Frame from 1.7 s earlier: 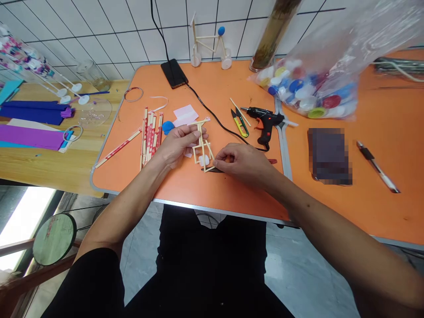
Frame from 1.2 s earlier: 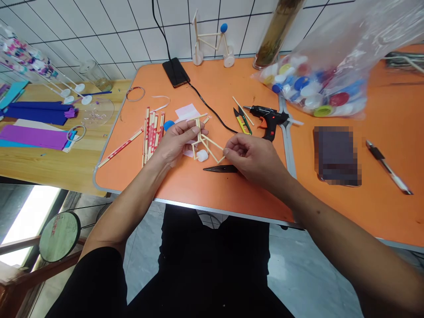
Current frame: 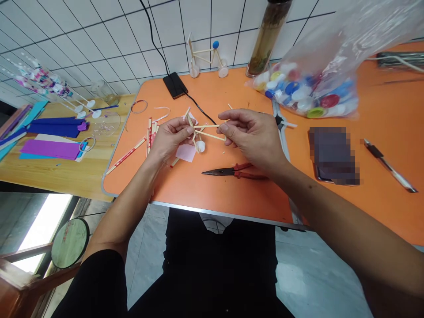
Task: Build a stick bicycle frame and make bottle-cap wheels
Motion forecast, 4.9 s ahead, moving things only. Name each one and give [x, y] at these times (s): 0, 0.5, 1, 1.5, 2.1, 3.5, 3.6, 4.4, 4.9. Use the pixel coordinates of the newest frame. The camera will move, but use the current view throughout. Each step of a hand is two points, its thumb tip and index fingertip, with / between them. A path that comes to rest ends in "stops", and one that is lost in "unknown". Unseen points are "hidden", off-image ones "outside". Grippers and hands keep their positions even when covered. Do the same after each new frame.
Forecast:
wooden stick bicycle frame: [201, 131] [203, 122] [204, 123] [203, 121] [206, 120] stops
left hand: [200, 128]/[196, 124] [204, 120]/[199, 116] [204, 121]/[200, 117] [203, 119]/[198, 116] [204, 118]/[199, 115] stops
right hand: [216, 126]/[217, 120] [221, 123]/[217, 123] [220, 123]/[217, 125] [220, 123]/[216, 119] [223, 118]/[221, 120] [223, 120]/[222, 124] [223, 120]/[222, 124] [226, 116]/[226, 121] [228, 114]/[225, 117]

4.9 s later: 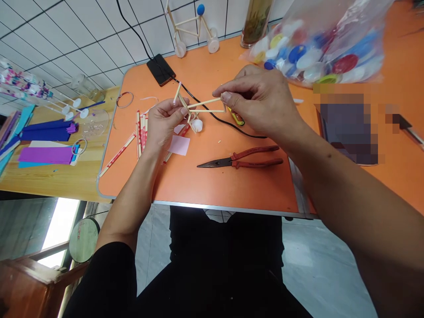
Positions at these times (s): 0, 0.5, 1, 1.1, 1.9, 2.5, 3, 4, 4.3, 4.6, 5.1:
right hand: [217, 96]/[214, 101] [214, 95]/[211, 100] [207, 104]/[218, 103] [208, 103]/[220, 104] [210, 104]/[218, 107] [210, 106]/[217, 107] [209, 94]/[220, 103] [214, 102]/[219, 107] [214, 103]/[220, 107] [213, 103]/[220, 107] [216, 102]/[221, 107]

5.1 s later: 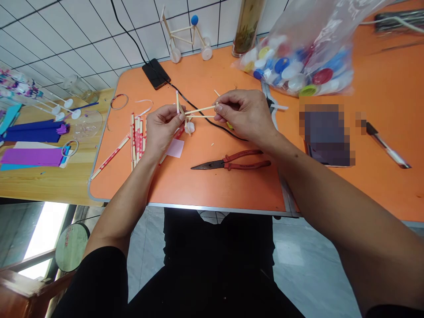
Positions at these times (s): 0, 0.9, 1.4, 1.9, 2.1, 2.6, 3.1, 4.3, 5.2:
right hand: [209, 107]/[214, 112] [209, 109]/[212, 115] [209, 109]/[212, 119] [211, 109]/[212, 119] [210, 109]/[212, 118] [208, 110]/[210, 119] [208, 109]/[211, 117] [206, 106]/[209, 110] [273, 78]/[267, 86]

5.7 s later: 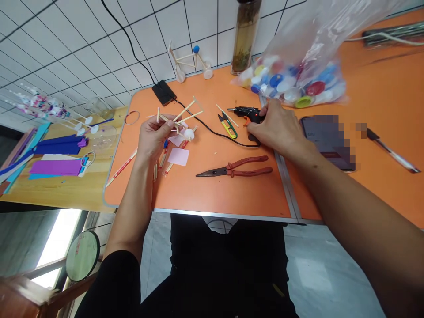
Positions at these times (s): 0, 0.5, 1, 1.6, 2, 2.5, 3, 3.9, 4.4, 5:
wooden stick bicycle frame: [178, 119] [167, 116] [164, 106] [174, 110] stops
black hot glue gun: [252, 116] [251, 89] [240, 93] [206, 115] [205, 118] stops
left hand: [177, 120]/[175, 120] [167, 117]/[166, 116] [162, 108]/[161, 108] [169, 106]/[171, 113] stops
right hand: [248, 128]/[261, 115] [254, 102]/[262, 101] [235, 91]/[226, 119] [195, 126]/[195, 129] [194, 127]/[193, 129] [194, 125]/[192, 129] [195, 128]/[195, 130] stops

